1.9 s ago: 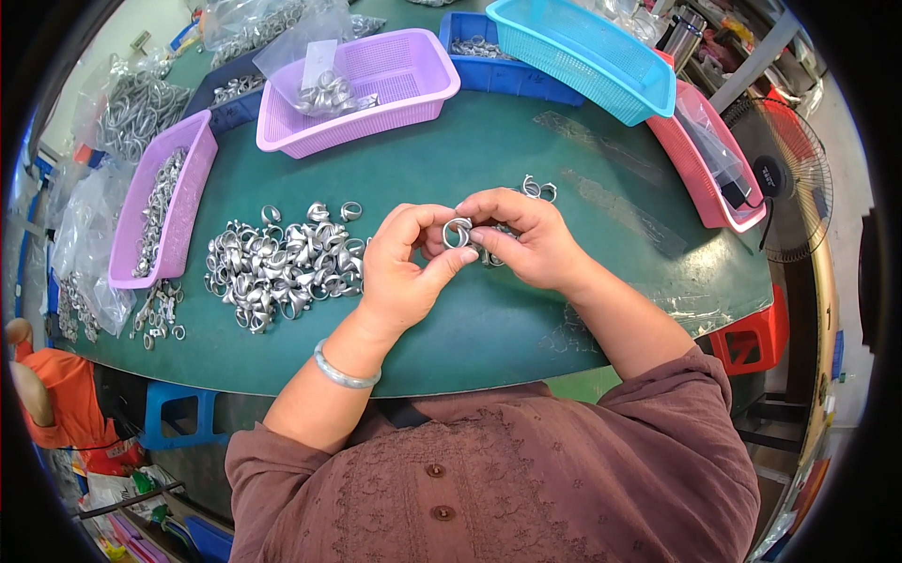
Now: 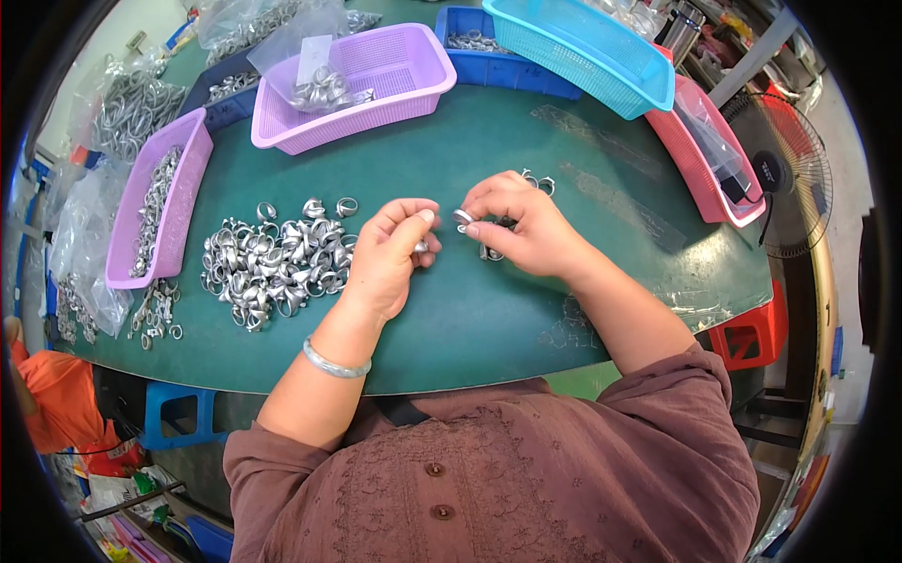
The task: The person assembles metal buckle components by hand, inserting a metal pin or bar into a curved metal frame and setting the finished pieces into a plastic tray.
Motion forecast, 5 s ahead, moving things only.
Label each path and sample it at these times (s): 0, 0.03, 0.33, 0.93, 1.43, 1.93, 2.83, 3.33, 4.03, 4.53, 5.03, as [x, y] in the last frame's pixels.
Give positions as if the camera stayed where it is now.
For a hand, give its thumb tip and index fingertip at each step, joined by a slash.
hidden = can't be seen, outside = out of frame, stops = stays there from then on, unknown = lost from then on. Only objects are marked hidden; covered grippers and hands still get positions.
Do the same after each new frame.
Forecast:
silver metal ring: [421, 248] [423, 250] [428, 263] [428, 259] [432, 258] [419, 249] [422, 256] [419, 261] [437, 243] [451, 254] [448, 263]
silver metal ring: [462, 220] [462, 218] [458, 223] [450, 218] [453, 223] [455, 225] [456, 230] [439, 210] [439, 230] hidden hidden
left hand: [421, 208]/[432, 205] [426, 211]/[439, 211] [431, 209]/[453, 228] [429, 210]/[454, 223] [438, 216]/[459, 212] [456, 237]/[455, 208] [468, 247]/[450, 216] [425, 210]/[446, 203] [436, 199]/[451, 210] [456, 207]/[466, 212] [480, 222]/[482, 235]
right hand: [474, 233]/[471, 224] [474, 231]/[470, 223] [472, 231]/[465, 222] [469, 242]/[471, 215] [470, 240]/[472, 212] [471, 242]/[466, 216] [471, 246]/[460, 216] [476, 232]/[469, 194] [509, 249]/[496, 228] [512, 237]/[494, 223] [483, 248]/[478, 219]

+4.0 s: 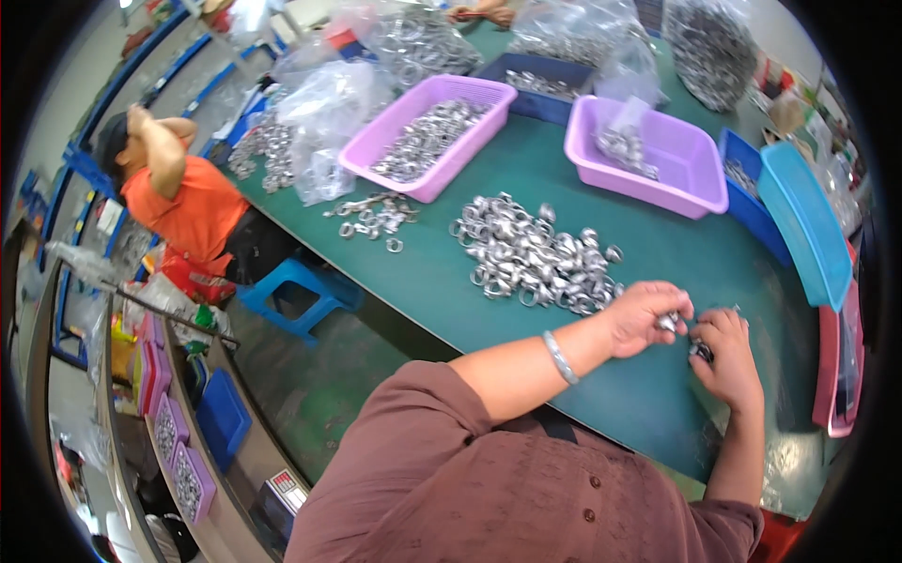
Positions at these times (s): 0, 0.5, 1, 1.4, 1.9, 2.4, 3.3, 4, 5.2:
silver metal ring: [665, 324] [669, 338] [662, 343] [657, 346] [654, 338] [656, 340] hidden hidden [650, 329]
silver metal ring: hidden hidden [707, 338] [687, 325] [686, 316] [687, 319] [689, 321] [687, 325] [734, 215]
left hand: [683, 292]/[687, 306] [693, 307]/[695, 314] [699, 327]/[693, 337] [687, 318]/[685, 327] [677, 310]/[684, 314] [680, 311]/[684, 317] unknown
right hand: [699, 358]/[701, 338] [705, 351]/[703, 333] [690, 347]/[703, 324] [687, 342]/[696, 318] [687, 333]/[694, 314] [687, 336]/[694, 314] [695, 328]/[694, 321] [694, 330]/[691, 323] [734, 222]/[739, 214]

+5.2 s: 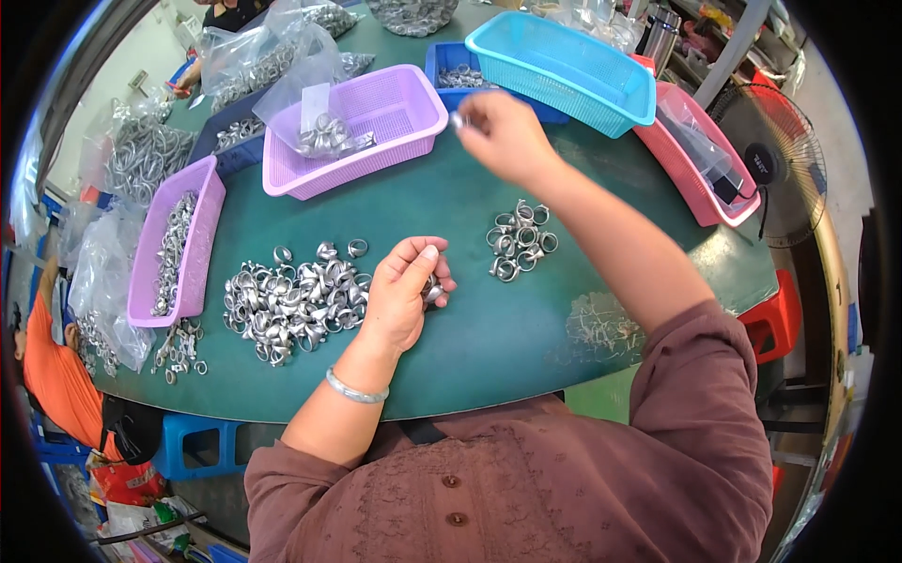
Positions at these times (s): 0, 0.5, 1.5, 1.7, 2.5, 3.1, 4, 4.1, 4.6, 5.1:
silver metal ring: [431, 291] [434, 291] hidden hidden [425, 281] [425, 273] [430, 291] [430, 295] [432, 286] [435, 302]
silver metal ring: hidden hidden [448, 260] [454, 264] [452, 252] [454, 245] [439, 262] [440, 266] [434, 262] [441, 285]
silver metal ring: hidden hidden hidden hidden hidden hidden [501, 219] [502, 225] [476, 221] [460, 243]
left hand: [432, 247]/[446, 244] [437, 247]/[450, 248] [447, 259]/[450, 256] [442, 261]/[444, 249] [466, 271]/[448, 257] [457, 260]/[452, 245] [421, 249]/[443, 241] [423, 248]/[444, 249] [412, 239]/[434, 242] [441, 247]/[455, 257]
right hand: [461, 127]/[465, 116] [513, 178]/[501, 170] [473, 261]/[465, 246] [465, 284]/[466, 266] [474, 266]/[469, 254] [475, 260]/[470, 230] [520, 222]/[503, 214] [517, 228]/[500, 219] [494, 231]/[489, 223] [472, 256]/[464, 223]

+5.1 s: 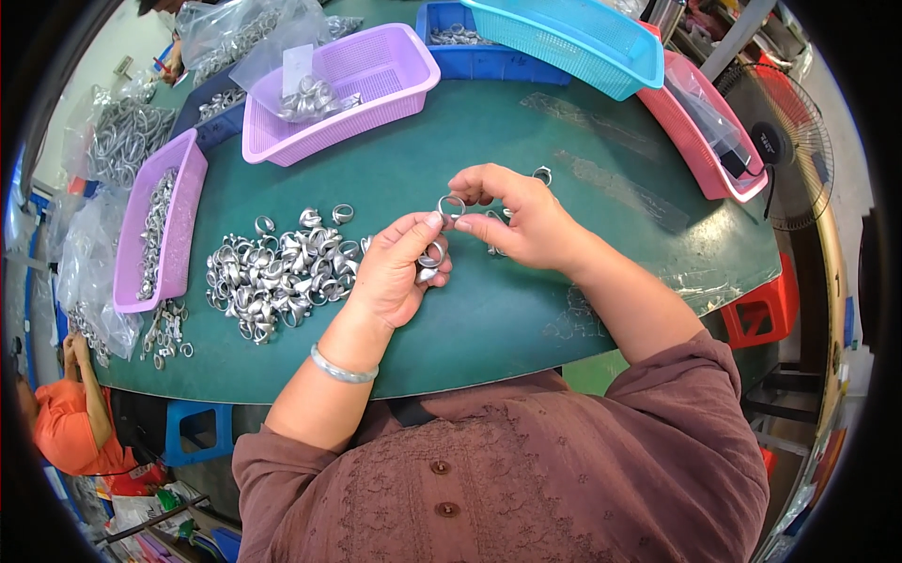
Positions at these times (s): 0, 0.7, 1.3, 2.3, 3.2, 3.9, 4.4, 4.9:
silver metal ring: [426, 273] [432, 267] [427, 262] [433, 268] [435, 267] [435, 268] [438, 258] [435, 258]
silver metal ring: [451, 208] [448, 211] [425, 210] hidden [428, 250] [423, 253] [423, 244] hidden
silver metal ring: hidden hidden hidden [451, 213] [447, 211] [438, 225] [405, 241] [416, 254]
left hand: [430, 213]/[446, 223] [439, 217]/[452, 210] [421, 216]/[439, 197] [440, 218]/[448, 226] [423, 212]/[449, 219] [416, 213]/[444, 220] [391, 207]/[432, 211] [410, 206]/[434, 213]
right hand: [465, 223]/[456, 186] [468, 224]/[453, 186] [502, 181]/[490, 150] [467, 217]/[459, 213] [465, 223]/[458, 181] [466, 231]/[446, 192] [529, 195]/[511, 185] [520, 215]/[514, 203]

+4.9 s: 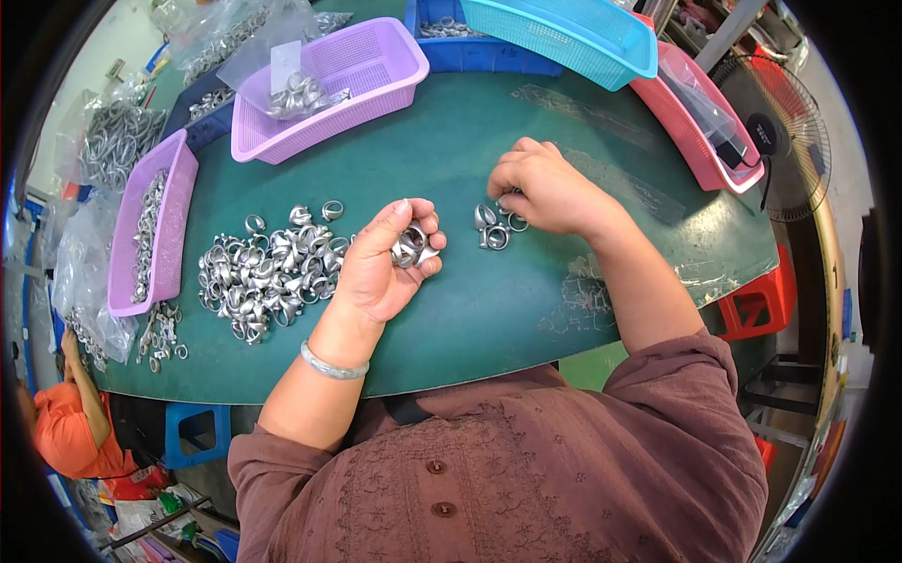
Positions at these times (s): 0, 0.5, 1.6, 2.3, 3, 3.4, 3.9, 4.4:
silver metal ring: [503, 204] [460, 203] [422, 204] [414, 239] hidden hidden hidden hidden
silver metal ring: [485, 215] hidden [479, 214] [468, 191] [445, 217] stops
left hand: [399, 201]/[424, 207] [434, 219]/[450, 223] [402, 201]/[440, 211] [392, 201]/[434, 202] [422, 215]/[451, 214] [423, 217]/[449, 213] [420, 219]/[443, 206] [421, 216]/[438, 211]
right hand: [512, 208]/[505, 195] [473, 192]/[462, 184] [488, 224]/[481, 203] [470, 207]/[457, 181] [458, 231]/[432, 179] [459, 228]/[435, 188] [463, 229]/[439, 196] [462, 226]/[446, 194]

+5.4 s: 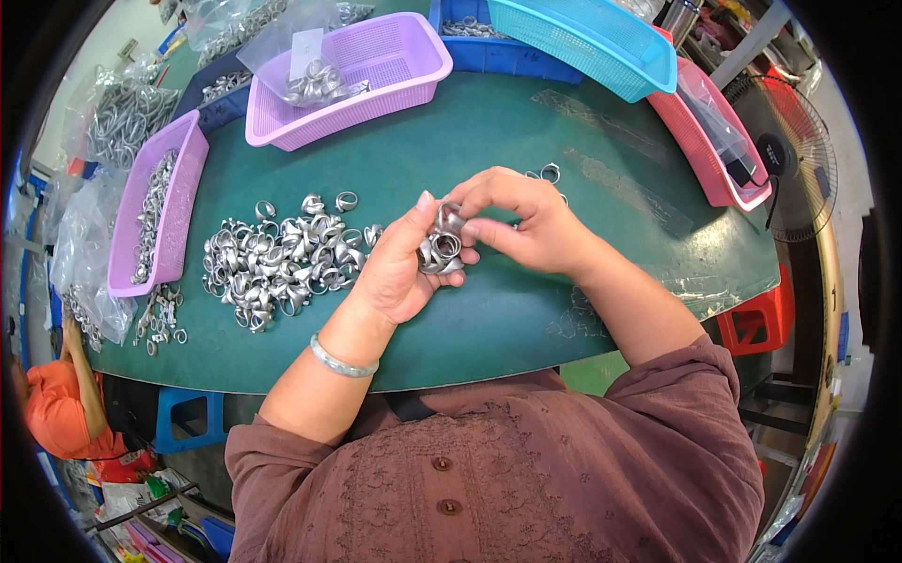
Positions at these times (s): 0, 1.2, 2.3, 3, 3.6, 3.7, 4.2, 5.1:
silver metal ring: hidden [491, 170] [446, 194] [434, 226] [444, 244] [442, 243] [441, 240] [417, 215]
linked pair of silver rings: [507, 240] [507, 240] [507, 237] [492, 209] [479, 220] [478, 217] [477, 205] [470, 197]
left hand: [423, 193]/[458, 218] [442, 219]/[440, 194] [433, 190]/[465, 177] [440, 197]/[458, 193] [462, 208]/[467, 221] [456, 206]/[463, 221] [451, 204]/[465, 211] [454, 204]/[454, 199]
right hand: [472, 226]/[461, 212] [508, 172]/[499, 175] [519, 251]/[501, 225] [504, 223]/[497, 198] [492, 238]/[474, 204] [492, 235]/[473, 200] [493, 217]/[480, 185] [493, 194]/[476, 188]

